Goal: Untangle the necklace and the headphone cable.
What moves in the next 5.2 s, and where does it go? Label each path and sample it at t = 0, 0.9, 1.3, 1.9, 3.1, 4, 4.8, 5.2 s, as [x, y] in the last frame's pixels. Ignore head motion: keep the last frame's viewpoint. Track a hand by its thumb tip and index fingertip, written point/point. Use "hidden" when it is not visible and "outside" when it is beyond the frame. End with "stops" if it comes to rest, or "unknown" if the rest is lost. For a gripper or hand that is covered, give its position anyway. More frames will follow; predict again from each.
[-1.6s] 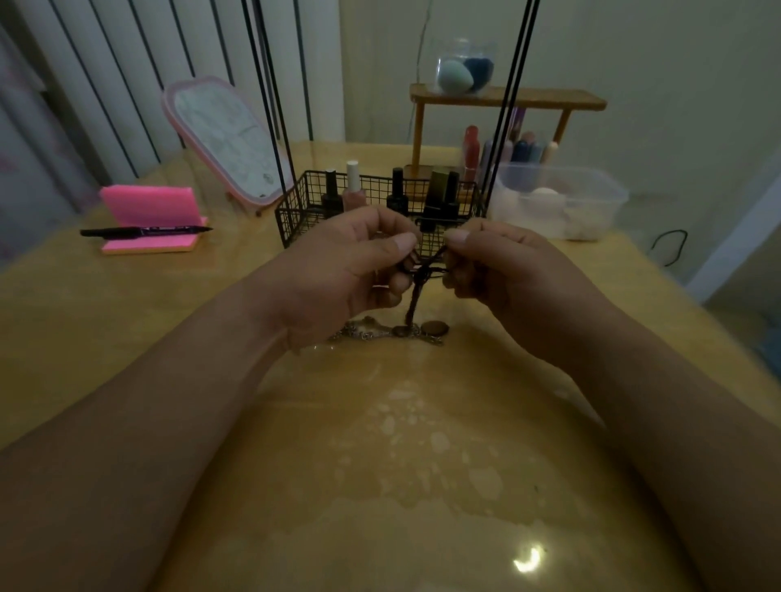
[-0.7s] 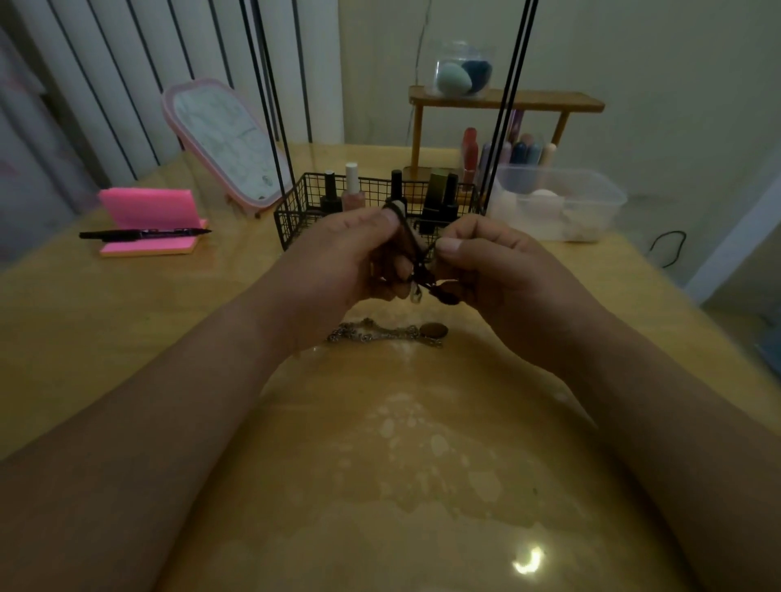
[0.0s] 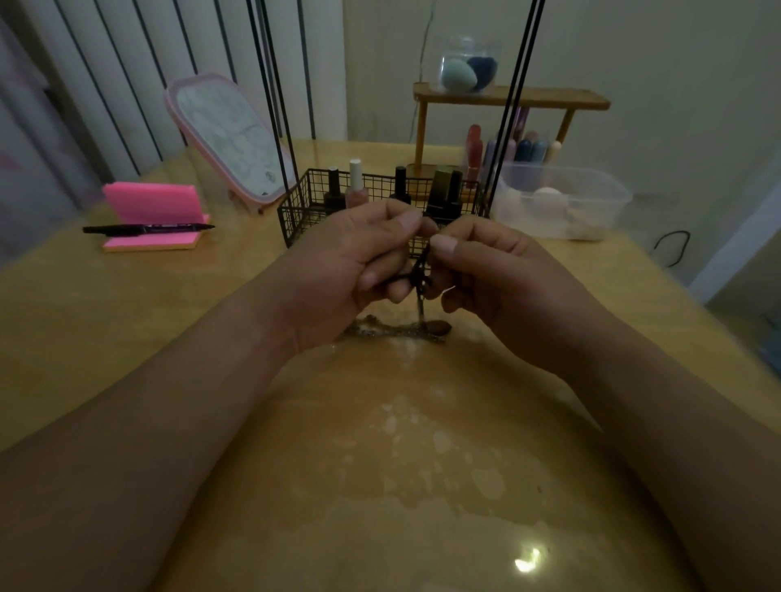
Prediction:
black cord necklace with guitar pendant: [420, 276] [451, 270] [436, 279] [436, 281] [428, 256] [405, 310] [468, 275] [480, 264]
left hand: [408, 221]/[433, 240] [431, 281]/[427, 291] [391, 214]/[404, 232] [433, 256]/[431, 269] [401, 225]/[400, 252] [402, 222]/[438, 199] [380, 208]/[386, 234] [365, 223]/[393, 225]
right hand: [438, 251]/[437, 265] [460, 218]/[451, 233] [449, 233]/[442, 253] [449, 239]/[441, 252] [448, 274]/[433, 290] [426, 322]/[392, 287] [471, 234]/[473, 273] [484, 248]/[476, 266]

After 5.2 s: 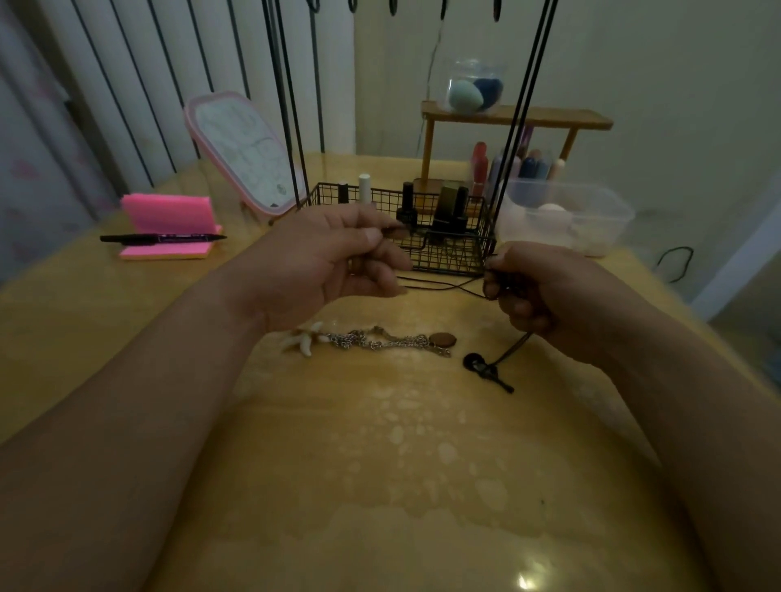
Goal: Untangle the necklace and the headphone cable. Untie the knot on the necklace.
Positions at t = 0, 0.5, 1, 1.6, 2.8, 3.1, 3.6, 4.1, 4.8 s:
black cord necklace with guitar pendant: [486, 278] [475, 288] [449, 273] [462, 277] [409, 309] [395, 311] [382, 314] stops
tangled chain necklaces with starfish and brown pendants: [376, 341] [376, 341] [376, 341] [376, 341] [376, 341] [376, 341] [376, 341] [388, 340] [356, 340]
left hand: [375, 237]/[401, 239] [415, 278]/[435, 265] [393, 237]/[402, 246] [330, 212]/[335, 205] [272, 246]/[284, 245] [273, 254]/[287, 245] [369, 311]/[371, 308] [342, 340]/[368, 316] [322, 274]/[342, 282]
right hand: [490, 263]/[482, 280] [473, 262]/[483, 279] [453, 282]/[447, 266] [510, 272]/[497, 269] [516, 283]/[510, 291] [513, 295]/[505, 298] [427, 323]/[417, 324] [445, 332]/[451, 331] [407, 318]/[396, 315]

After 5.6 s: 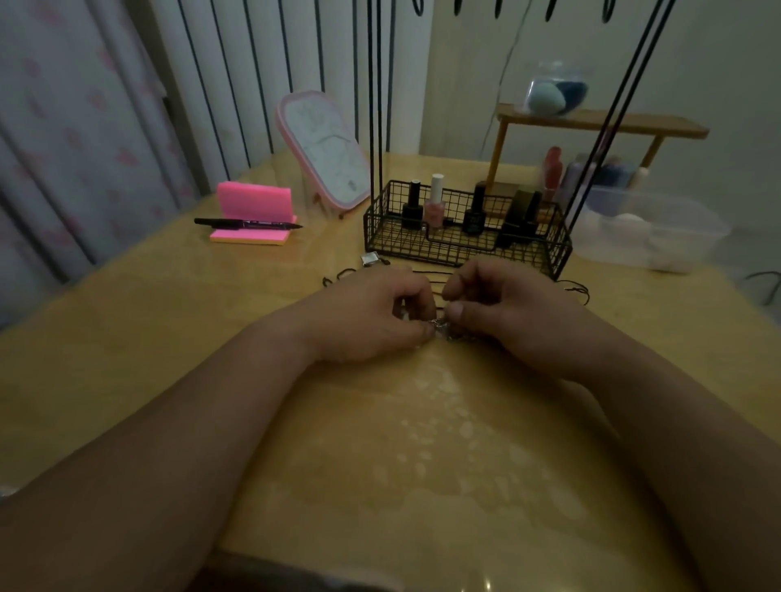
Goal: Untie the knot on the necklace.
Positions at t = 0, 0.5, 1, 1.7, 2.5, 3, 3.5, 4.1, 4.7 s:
tangled chain necklaces with starfish and brown pendants: [441, 326] [446, 314] [439, 304] [446, 292] [450, 284] [443, 299] [438, 282] [465, 309] [462, 296]
left hand: [436, 330]/[433, 322] [441, 324]/[438, 318] [425, 296]/[430, 294] [419, 267]/[423, 295] [430, 296]/[449, 312] [428, 303]/[441, 317] [427, 290]/[428, 289] [447, 307]/[454, 307] [445, 289]/[442, 306]
right hand: [449, 307]/[444, 296] [456, 321]/[443, 290] [456, 322]/[435, 297] [505, 262]/[484, 291] [524, 225]/[535, 255] [487, 289]/[479, 273] [457, 295]/[445, 296] [467, 273]/[459, 292] [473, 282]/[476, 296]

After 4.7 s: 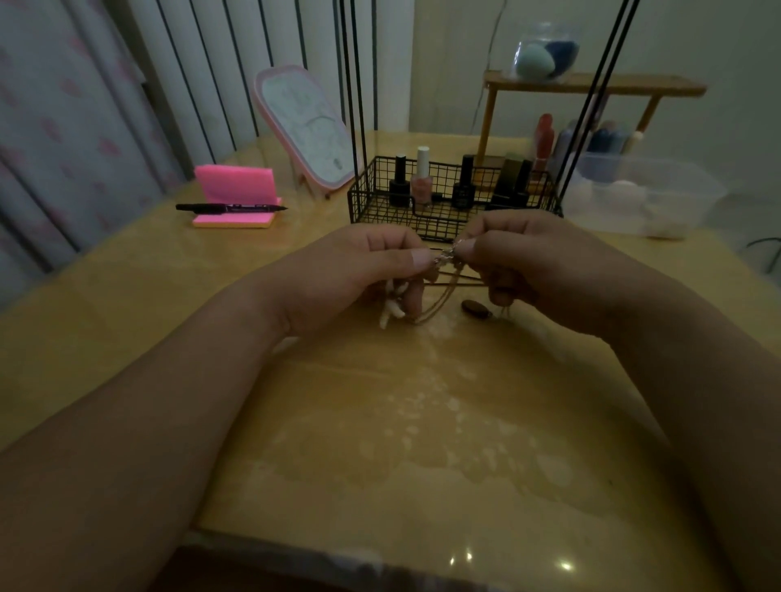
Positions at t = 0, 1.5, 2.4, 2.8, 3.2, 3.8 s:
tangled chain necklaces with starfish and brown pendants: [444, 266] [442, 242] [443, 264] [449, 271] [424, 262] [411, 258]
left hand: [428, 260]/[425, 279] [427, 249]/[422, 256] [417, 264]/[418, 254] [427, 273]/[434, 276] [410, 259]/[416, 257] [413, 237]/[414, 237]
right hand: [457, 253]/[459, 266] [459, 242]/[457, 253] [462, 244]/[458, 263] [469, 216]/[455, 251] [459, 248]/[461, 258] [418, 240]/[420, 257]

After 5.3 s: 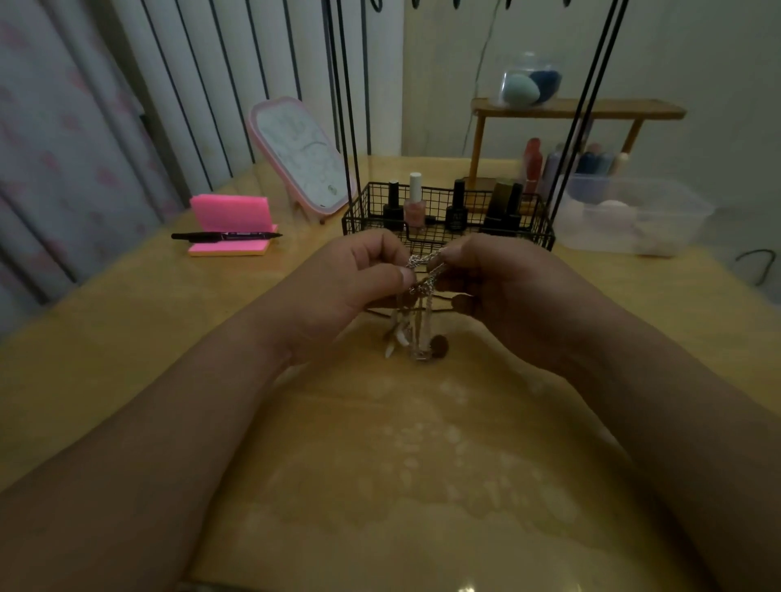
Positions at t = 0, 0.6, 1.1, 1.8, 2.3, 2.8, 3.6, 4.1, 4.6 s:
tangled chain necklaces with starfish and brown pendants: [422, 288] [413, 283] [412, 285] [395, 283] [409, 287] [421, 291] [430, 291] [408, 304] [395, 294]
left hand: [410, 279]/[411, 278] [407, 277]/[405, 270] [410, 267]/[401, 265] [399, 261]/[412, 230] [402, 271]/[412, 240] [403, 264]/[407, 269] [403, 262]/[401, 270] [401, 259]/[373, 277] [354, 200]/[356, 223]
right hand: [446, 259]/[434, 267] [441, 283]/[429, 273] [429, 272]/[426, 273] [402, 287]/[400, 288] [427, 271]/[431, 263] [433, 282]/[434, 246] [449, 274]/[440, 260] [428, 288]/[411, 292] [438, 291]/[424, 306]

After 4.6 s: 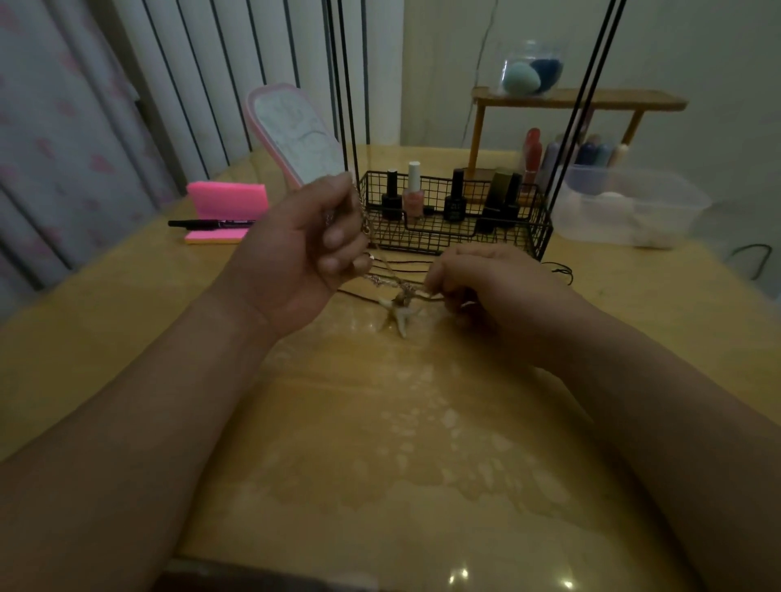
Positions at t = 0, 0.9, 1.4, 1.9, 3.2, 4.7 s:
tangled chain necklaces with starfish and brown pendants: [393, 281] [389, 272] [409, 268] [413, 303] [445, 303] [403, 289]
left hand: [352, 186]/[354, 209] [340, 214]/[311, 213] [356, 229]/[366, 246] [365, 237]/[349, 257] [418, 294]/[423, 296] [369, 225]/[370, 242]
right hand: [435, 279]/[421, 294] [441, 295]/[441, 296] [458, 277]/[474, 278] [448, 291]/[483, 286] [441, 270]/[420, 269] [419, 299]/[411, 297]

